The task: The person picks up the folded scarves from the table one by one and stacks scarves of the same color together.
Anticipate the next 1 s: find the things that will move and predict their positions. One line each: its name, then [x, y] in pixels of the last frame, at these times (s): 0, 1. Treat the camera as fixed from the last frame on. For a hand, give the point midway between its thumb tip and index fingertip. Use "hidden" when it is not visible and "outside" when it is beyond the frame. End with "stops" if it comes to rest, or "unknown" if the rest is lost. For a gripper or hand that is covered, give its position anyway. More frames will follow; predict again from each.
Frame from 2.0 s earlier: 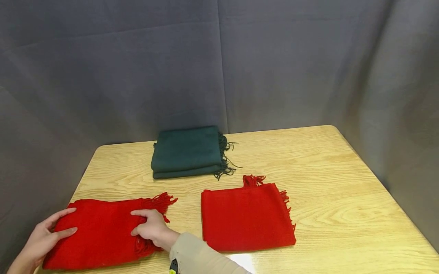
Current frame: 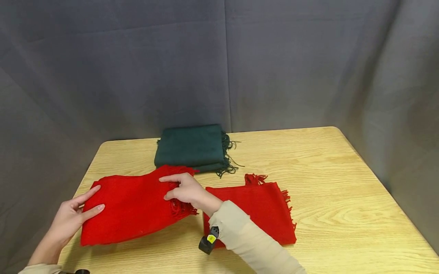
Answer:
red folded scarf with fringe: [134, 206] [156, 195]
left hand: [111, 191] [126, 183]
right hand: [166, 186] [187, 174]

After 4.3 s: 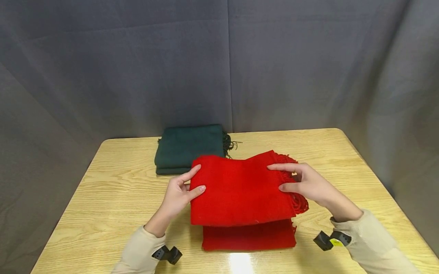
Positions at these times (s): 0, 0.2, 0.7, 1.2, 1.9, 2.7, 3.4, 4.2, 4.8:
red folded scarf with fringe: [244, 191] [248, 195] [249, 209] [248, 214] [248, 215] [248, 215] [248, 214] [247, 214] [250, 211]
red folded scarf with fringe: [248, 236] [248, 236] [248, 236] [248, 236] [248, 236] [248, 236] [247, 247] stops
left hand: [205, 174] [208, 178] [212, 190] [212, 195] [207, 200] [208, 198] [217, 200] [220, 200] [222, 196]
right hand: [271, 176] [273, 180] [275, 194] [274, 203] [277, 200] [285, 196] [275, 202] [270, 203] [274, 200]

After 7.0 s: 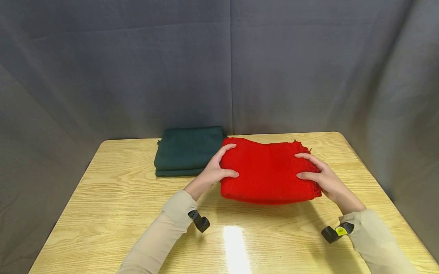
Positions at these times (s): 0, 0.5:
red folded scarf with fringe: [269, 171] [272, 161]
red folded scarf with fringe: [269, 202] [272, 191]
left hand: [238, 157] [241, 148]
right hand: [292, 163] [294, 153]

